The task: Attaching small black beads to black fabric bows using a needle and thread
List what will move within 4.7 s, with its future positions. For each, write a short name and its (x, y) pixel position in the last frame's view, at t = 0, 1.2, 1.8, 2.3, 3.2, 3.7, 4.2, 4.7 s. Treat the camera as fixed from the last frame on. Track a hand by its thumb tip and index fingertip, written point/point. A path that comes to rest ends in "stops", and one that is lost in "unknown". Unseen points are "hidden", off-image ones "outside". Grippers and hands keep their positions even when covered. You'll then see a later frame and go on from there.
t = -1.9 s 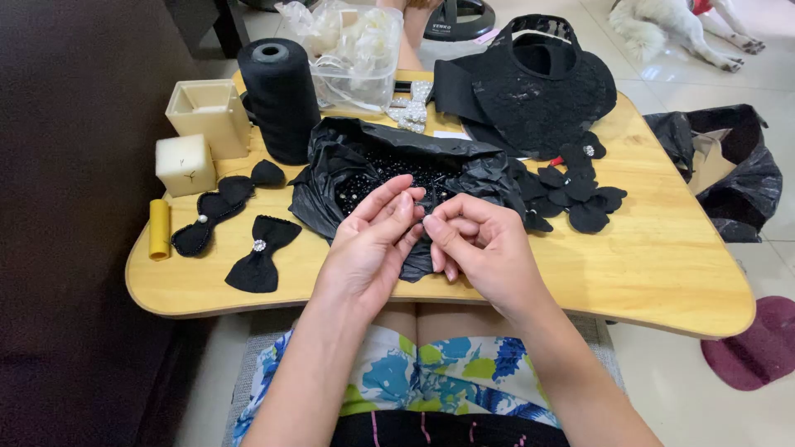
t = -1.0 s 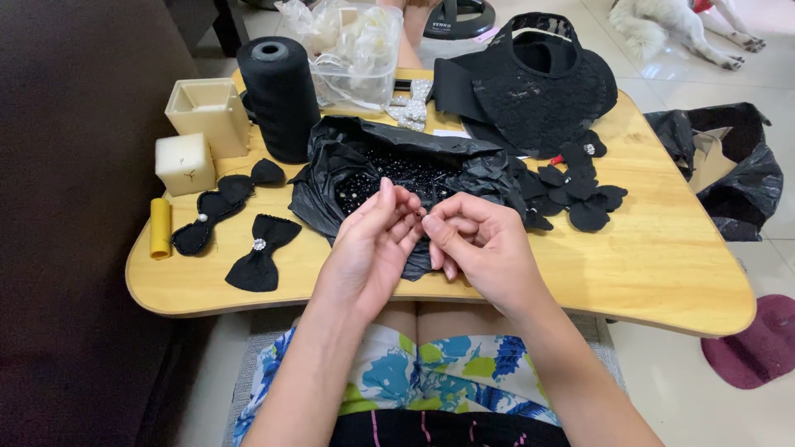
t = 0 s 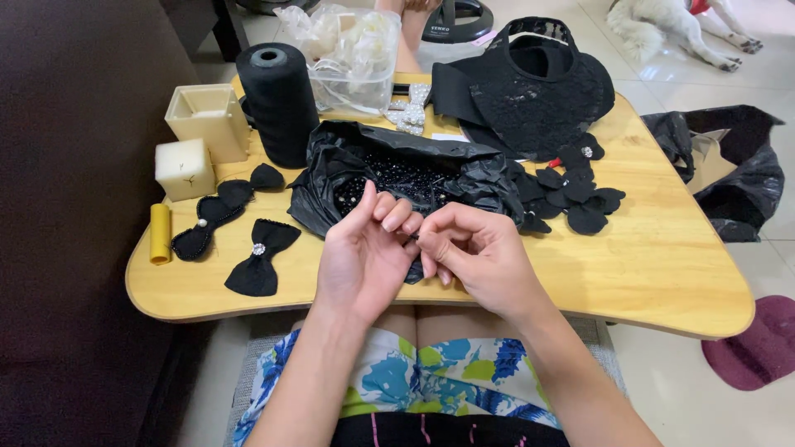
black fabric bow with rhinestone center: (261, 256) (261, 256) (261, 256) (261, 256) (332, 285) (370, 301) (387, 300) (416, 277)
sewing needle with black thread: (415, 236) (437, 218) (434, 213) (438, 207) hidden hidden hidden (435, 218)
left hand: (363, 178)/(375, 214) (358, 189)/(354, 210) (437, 214)/(412, 208) (433, 205)/(440, 190) (349, 201)/(346, 207) (392, 214)/(390, 223) (410, 221)/(404, 226) (417, 256)/(419, 239)
right hand: (419, 234)/(417, 242) (443, 210)/(440, 225) (439, 210)/(436, 225) (441, 206)/(434, 217) (624, 163)/(626, 162) (604, 153)/(637, 126) (430, 222)/(418, 227) (452, 216)/(449, 219)

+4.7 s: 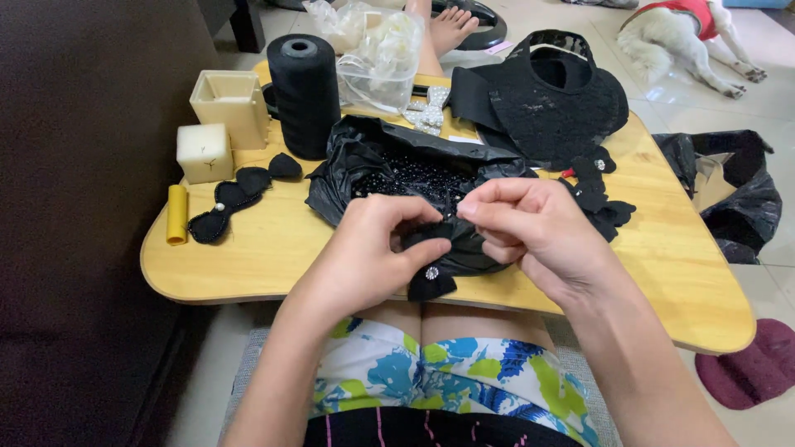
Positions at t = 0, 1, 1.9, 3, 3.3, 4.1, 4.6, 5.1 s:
black fabric bow with rhinestone center: (430, 272) (443, 265) (449, 267) (356, 245) (311, 238) (411, 237) (419, 237) (419, 238)
sewing needle with black thread: (455, 214) (458, 210) (461, 212) (513, 181) (534, 172) (437, 184) (425, 197) (425, 201)
left hand: (436, 250)/(437, 234) (446, 220)/(449, 223) (453, 225)/(453, 221) (349, 205)/(353, 195) (298, 197)/(299, 189) (400, 201)/(403, 191) (411, 205)/(412, 190) (411, 204)/(412, 191)
right hand: (472, 213)/(468, 216) (475, 216)/(469, 218) (478, 217)/(477, 213) (525, 188)/(520, 189) (547, 181)/(542, 182) (455, 200)/(439, 201) (443, 213)/(431, 217) (441, 218)/(431, 218)

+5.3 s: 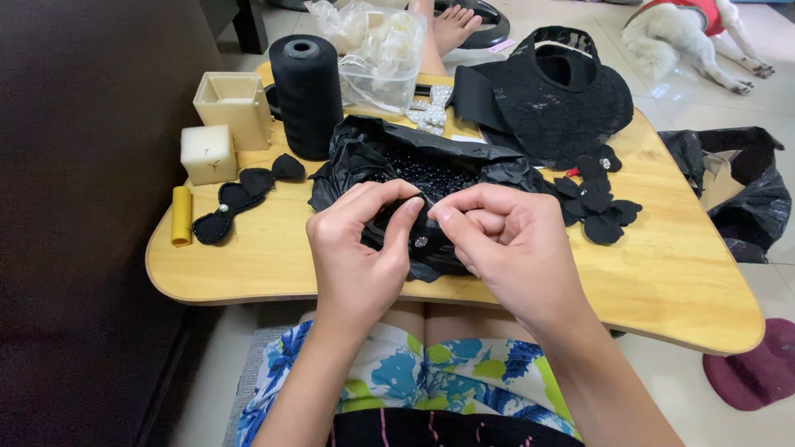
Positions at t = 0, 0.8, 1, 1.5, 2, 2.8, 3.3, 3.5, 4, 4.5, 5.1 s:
black fabric bow with rhinestone center: (420, 240) (425, 241) (426, 243) (429, 242) (435, 247) (444, 262) (434, 247) (437, 251) (419, 252) (378, 258) (381, 282)
sewing needle with black thread: (429, 201) (433, 205) (433, 206) (434, 197) (431, 182) hidden hidden hidden hidden hidden hidden
left hand: (411, 208)/(412, 193) (417, 209)/(423, 196) (416, 209)/(422, 194) (421, 206)/(426, 195) (426, 212)/(433, 197) (446, 234)/(451, 222) (425, 211)/(427, 204) (433, 219)/(436, 208) (409, 210)/(416, 205) (380, 206)/(397, 208) (398, 249)/(399, 248)
right hand: (446, 220)/(436, 222) (445, 219)/(437, 220) (445, 218)/(437, 221) (444, 213)/(438, 218) (438, 217)/(446, 214) (599, 145)/(585, 152) (458, 239)/(460, 200) (456, 239)/(457, 205) (503, 217)/(506, 184) (550, 198)/(554, 180) (558, 192)/(561, 184)

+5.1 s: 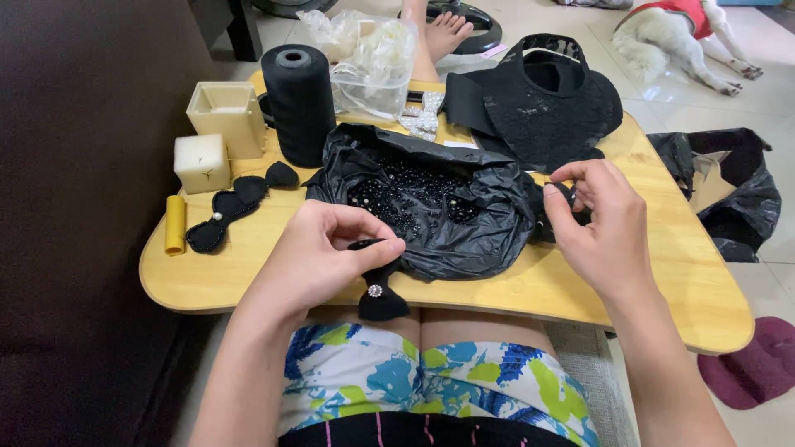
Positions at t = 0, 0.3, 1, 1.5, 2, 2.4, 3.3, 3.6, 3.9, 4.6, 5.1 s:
black fabric bow with rhinestone center: (378, 284) (366, 286) (373, 290) (364, 289) (359, 299) (400, 279) (428, 284) (429, 284) (430, 287) (433, 289) (374, 271)
sewing needle with black thread: hidden hidden hidden (613, 159) (611, 153) (561, 176) (439, 230) (440, 229) (441, 233) (440, 229) hidden
left hand: (393, 251)/(394, 250) (397, 248)/(401, 246) (379, 251)/(385, 247) (367, 246)/(372, 249) (365, 258)/(373, 263) (402, 234)/(406, 227) (425, 233)/(432, 230) (428, 231)/(435, 229) (433, 234)/(438, 231) (437, 236)/(442, 232) (371, 230)/(377, 229)
right hand: (552, 192)/(555, 184) (552, 192)/(553, 182) (552, 213)/(551, 194) (617, 166)/(611, 166) (615, 159)/(604, 164) (562, 171)/(555, 169) (450, 227)/(445, 227) (451, 225)/(447, 227) (451, 227)/(446, 227) (443, 233)/(444, 223) (533, 178)/(525, 186)

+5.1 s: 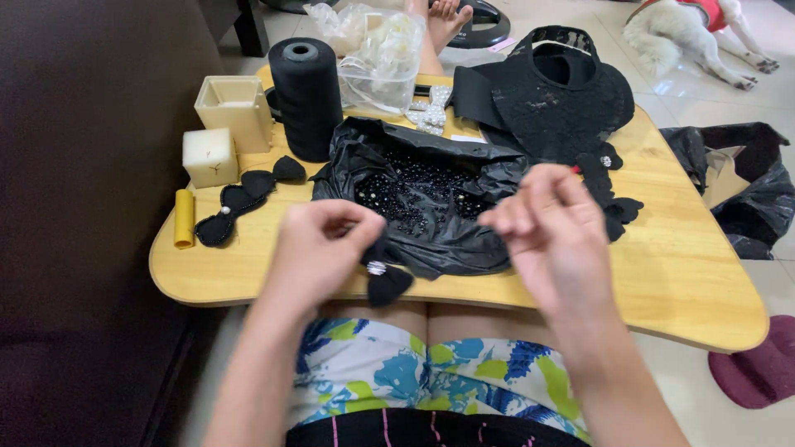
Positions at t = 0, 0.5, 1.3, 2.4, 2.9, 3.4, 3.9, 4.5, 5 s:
black fabric bow with rhinestone center: (379, 268) (314, 253) (291, 230) stops
sewing needle with black thread: hidden hidden (490, 192) (462, 204) (462, 206) (459, 207) (457, 207) (457, 207) (464, 198)
left hand: (376, 227)/(382, 227) (318, 216)/(327, 220) (444, 209)/(467, 204) (428, 228)/(425, 233) (429, 231)/(426, 236) (426, 230)/(425, 236) (426, 230)/(425, 236) (426, 230)/(425, 235) (414, 229)/(411, 210)
right hand: (540, 176)/(533, 184) (573, 172)/(567, 185) (503, 193)/(497, 186) (467, 211)/(463, 210) (468, 214)/(465, 211) (464, 215)/(460, 214) (461, 216)/(457, 216) (460, 215)/(456, 215) (470, 199)/(464, 201)

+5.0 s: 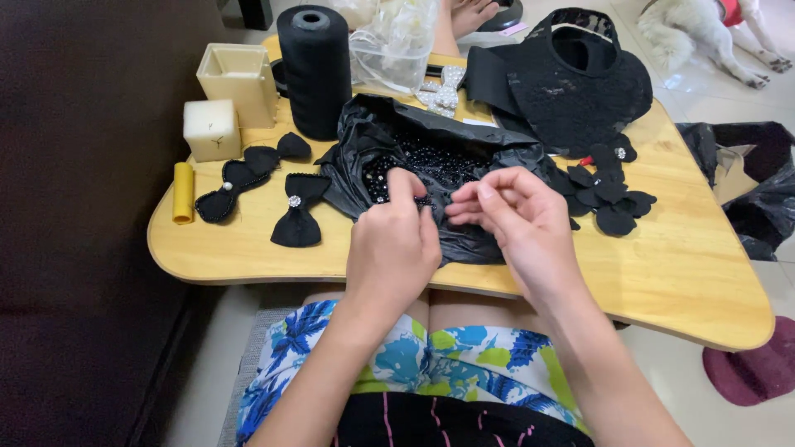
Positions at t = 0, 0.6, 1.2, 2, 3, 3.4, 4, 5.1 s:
sewing needle with black thread: (477, 184) (460, 194) (443, 204) (437, 217) (434, 200) (420, 209) stops
left hand: (424, 214)/(422, 194) (402, 220)/(392, 181) (399, 225)/(402, 194) (396, 231)/(398, 198) stops
right hand: (483, 185)/(477, 188) (448, 151)/(444, 150) (453, 212)/(449, 207) (456, 228)/(450, 226) (449, 211)/(443, 205) (440, 219)/(431, 215) (439, 218)/(431, 213) (436, 226)/(429, 221)

